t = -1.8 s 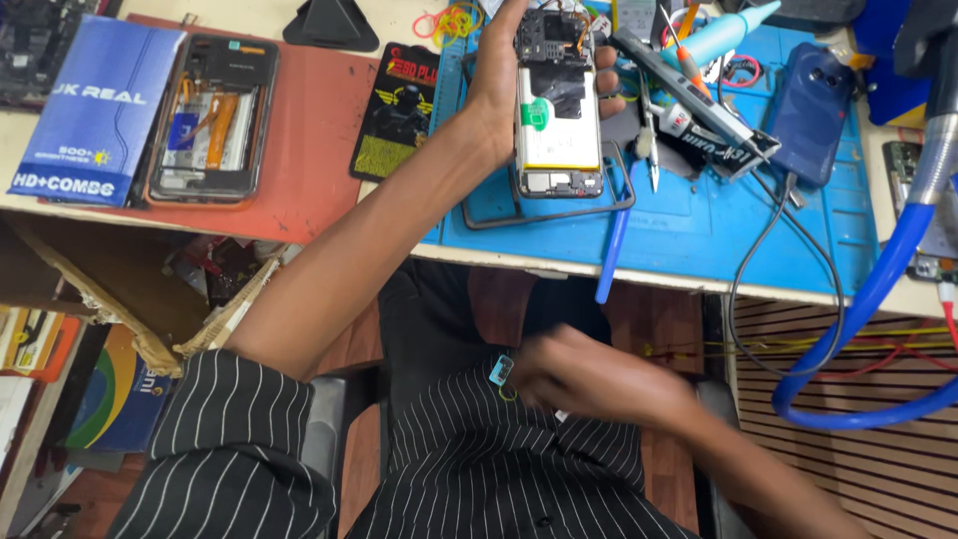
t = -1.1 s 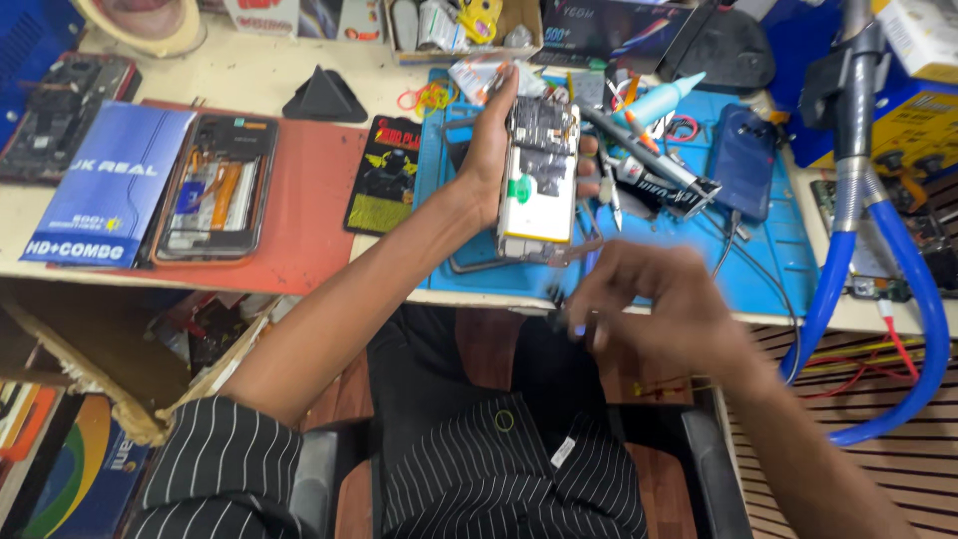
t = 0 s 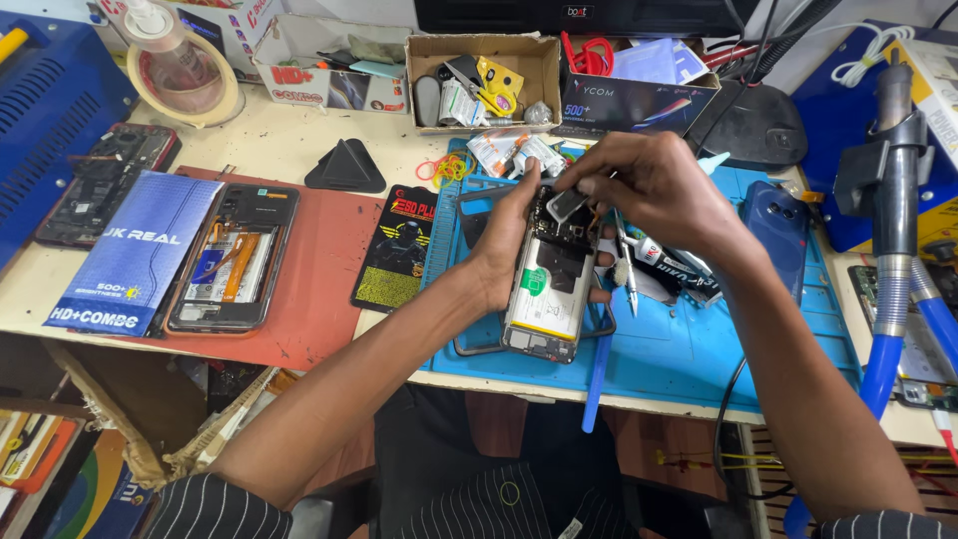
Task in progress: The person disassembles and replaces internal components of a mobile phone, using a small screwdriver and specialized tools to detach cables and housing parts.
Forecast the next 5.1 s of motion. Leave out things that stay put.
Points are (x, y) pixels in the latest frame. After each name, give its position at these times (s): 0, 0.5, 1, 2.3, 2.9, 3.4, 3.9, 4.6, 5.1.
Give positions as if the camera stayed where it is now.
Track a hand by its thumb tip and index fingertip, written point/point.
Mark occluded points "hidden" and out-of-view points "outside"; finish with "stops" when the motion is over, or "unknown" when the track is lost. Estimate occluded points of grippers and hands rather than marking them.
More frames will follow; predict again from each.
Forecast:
small black camera cover piece: (566, 205) (556, 212) (551, 211) (556, 204) (557, 211) (555, 214) (548, 205) (534, 215) (559, 216)
left hand: (530, 157)/(599, 206) (520, 152)/(598, 187) (518, 153)/(593, 195) (556, 163)/(593, 196) (554, 168)/(592, 201) (562, 177)/(590, 199) (559, 177)/(588, 200) (528, 167)/(570, 197) (565, 175)/(615, 207)
right hand: (589, 193)/(561, 182) (559, 195)/(551, 178) (551, 213)/(549, 184) (602, 202)/(587, 178) (568, 215)/(574, 181) (570, 211)/(571, 188) (581, 223)/(566, 208) (561, 247)/(564, 230) (642, 146)/(637, 156)

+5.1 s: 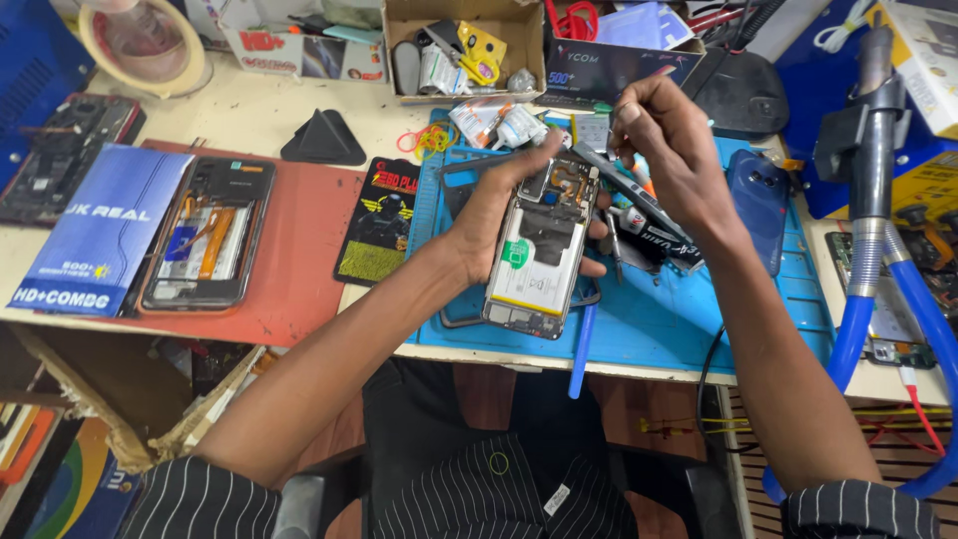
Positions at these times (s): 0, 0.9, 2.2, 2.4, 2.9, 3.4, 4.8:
opened smartphone with white battery and green sticker: (542, 244) (545, 243) (543, 262) (540, 260) (537, 259) (531, 249) (522, 247)
small orange screwdriver: hidden hidden hidden hidden hidden (616, 149) (595, 167)
left hand: (546, 137)/(598, 171) (502, 110)/(601, 156) (499, 122)/(589, 186) (499, 126)/(588, 188) (497, 123)/(581, 183) (488, 123)/(579, 172) (481, 124)/(573, 174)
right hand: (625, 107)/(620, 118) (604, 131)/(601, 133) (540, 209)/(537, 190) (542, 217)/(536, 193) (540, 207)/(534, 185) (629, 134)/(616, 114) (600, 173)/(588, 159)

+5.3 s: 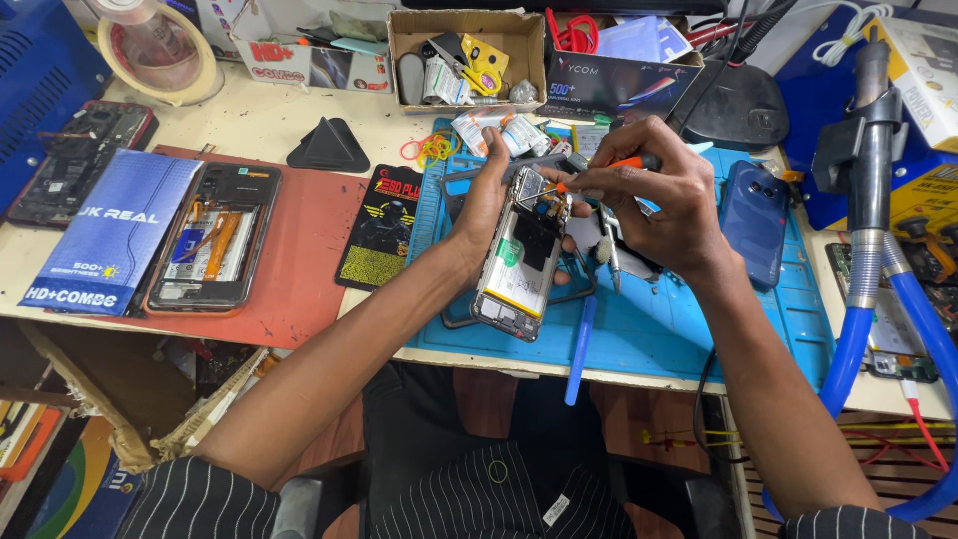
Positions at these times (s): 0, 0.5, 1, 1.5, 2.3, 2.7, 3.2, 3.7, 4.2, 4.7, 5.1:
opened smartphone with white battery and green sticker: (522, 255) (526, 254) (524, 256) (529, 253) (526, 253) (520, 220) (521, 219) (515, 215) (513, 207) (531, 222) (526, 219)
small black camera cover piece: (531, 190) (531, 191) (530, 192) (534, 189) (531, 189) (499, 161) (487, 154) (481, 150) (470, 155) (496, 168) (492, 166)
small orange screwdriver: (590, 175) (581, 183) (592, 184) (594, 181) (586, 180) (644, 129) (612, 161) (604, 181) (596, 200) stops
dark hollow phone housing frame: (513, 255) (513, 255) (513, 255) (513, 255) (513, 255) (513, 255) (513, 255) (548, 212) (578, 182) (549, 196) (538, 208)
left hand: (484, 130)/(576, 184) (490, 131)/(564, 185) (489, 130)/(560, 182) (489, 129)/(565, 185) (490, 131)/(568, 182) (458, 113)/(545, 139) (520, 155)/(533, 119) (502, 133)/(532, 109) (450, 115)/(505, 111) (459, 137)/(525, 141) (449, 137)/(519, 140)
right hand: (597, 187)/(574, 178) (592, 195)/(564, 158) (576, 184)/(574, 140) (584, 174)/(575, 118) (574, 181)/(565, 122) (638, 124)/(652, 97) (606, 196)/(605, 160) (584, 294)/(557, 207) (619, 213)/(638, 134) (572, 237)/(598, 173) (530, 267)/(562, 188)

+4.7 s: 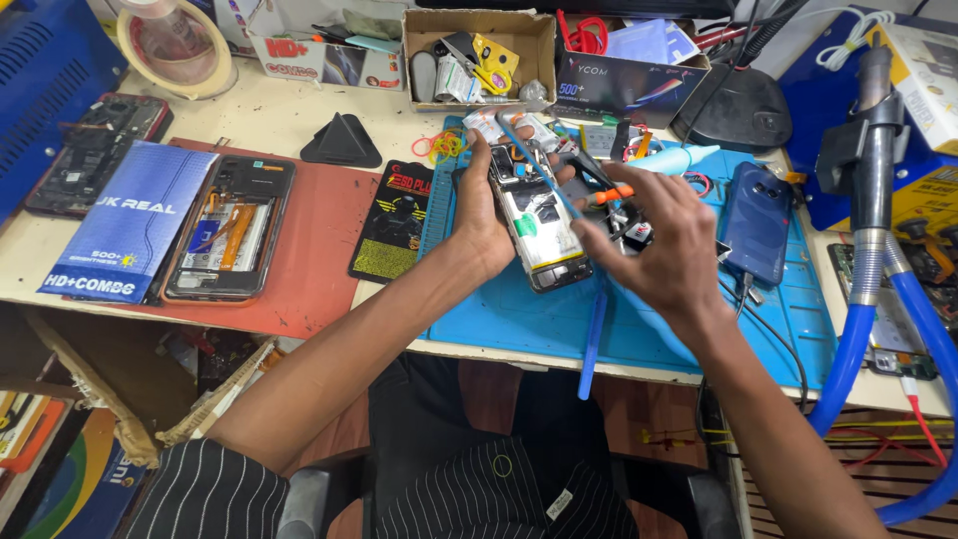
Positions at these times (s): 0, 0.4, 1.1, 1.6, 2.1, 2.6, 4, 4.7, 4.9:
opened smartphone with white battery and green sticker: (539, 217) (535, 213) (537, 213) (538, 209) (540, 218) (542, 223) (545, 226) (541, 213) (527, 196)
small black camera cover piece: (506, 163) (502, 161) (500, 161) (508, 159) (511, 165) (516, 168) (519, 173) (502, 157) (482, 151)
dark hollow phone housing frame: (557, 192) (547, 203) (549, 205) (542, 207) (539, 218) (541, 222) (545, 226) (540, 213) (526, 196)
left hand: (470, 132)/(534, 137) (461, 131)/(529, 135) (459, 128)/(515, 129) (480, 120)/(529, 121) (481, 123)/(533, 124) (486, 123)/(543, 132) (500, 132)/(532, 142) (532, 160)/(520, 133) (507, 148)/(499, 126)
right hand: (581, 230)/(608, 168) (540, 258)/(573, 181) (539, 266)/(571, 195) (515, 290)/(539, 203) (529, 259)/(546, 185) (543, 184)/(538, 169) (546, 189)/(541, 165) (576, 166)/(566, 144) (578, 265)/(568, 204)

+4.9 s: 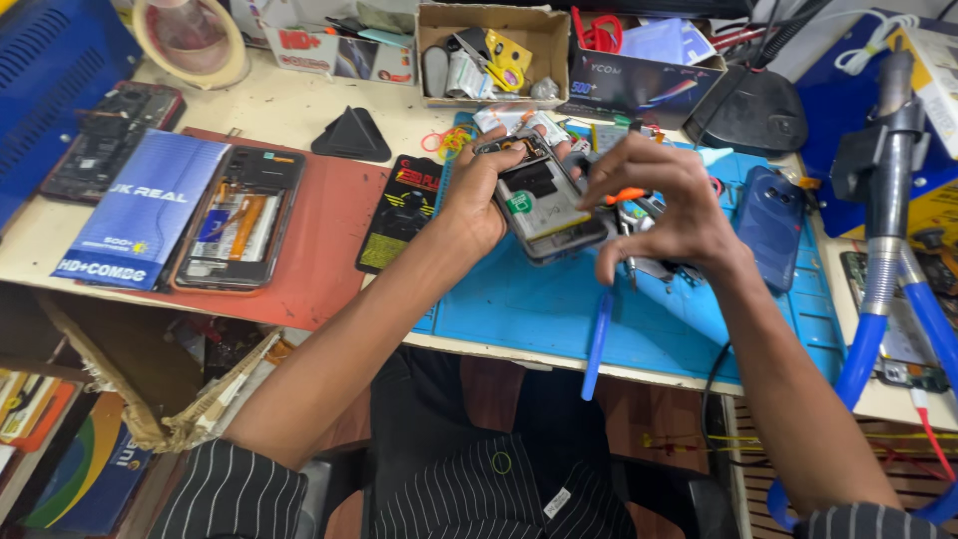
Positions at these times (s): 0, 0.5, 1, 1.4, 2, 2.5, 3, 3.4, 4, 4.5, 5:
opened smartphone with white battery and green sticker: (539, 195) (532, 191) (530, 193) (539, 198) (534, 193) (563, 160) (612, 172) (607, 199) (617, 181) stops
small orange screwdriver: (623, 196) (610, 193) (608, 197) (618, 198) (618, 197) (600, 191) (583, 186) stops
dark hollow phone housing frame: (539, 195) (532, 191) (530, 193) (539, 198) (534, 193) (563, 163) (612, 172) (607, 196) (618, 178) stops
left hand: (521, 146)/(513, 123) (509, 143)/(504, 123) (505, 148)/(492, 129) (514, 150)/(495, 133) (508, 140)/(503, 121) (461, 90)/(494, 102) (572, 162)/(567, 123) (588, 184)/(588, 161) (573, 163)/(587, 147) (580, 166)/(590, 143) (592, 169)/(588, 158)
right hand: (591, 267)/(583, 205) (583, 219)/(582, 219) (571, 228)/(577, 228) (557, 246)/(549, 251) (581, 227)/(577, 237) (631, 197)/(627, 179) (641, 192)/(654, 171) (564, 244)/(583, 200) (607, 195)/(642, 168) (611, 190)/(643, 172) (607, 183)/(629, 170)

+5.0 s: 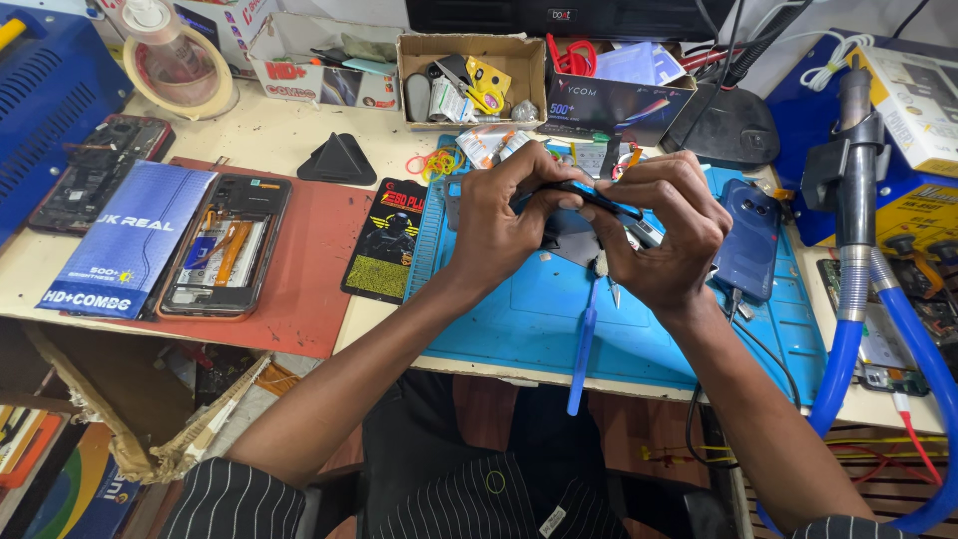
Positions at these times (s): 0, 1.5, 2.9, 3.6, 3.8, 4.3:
opened smartphone with white battery and green sticker: (591, 204) (581, 207) (581, 168) (604, 174) (601, 182) (614, 195)
dark hollow phone housing frame: (591, 201) (581, 204) (582, 162) (604, 174) (601, 185) (614, 198)
left hand: (574, 191)/(569, 181) (563, 206)/(575, 182) (519, 155)/(505, 131) (541, 178)/(533, 137) (554, 195)/(543, 169) (551, 198)/(585, 164)
right hand: (589, 204)/(607, 192) (581, 199)/(597, 182) (622, 185)/(669, 157) (668, 176)/(696, 177) (677, 190)/(692, 209) (631, 204)/(662, 200)

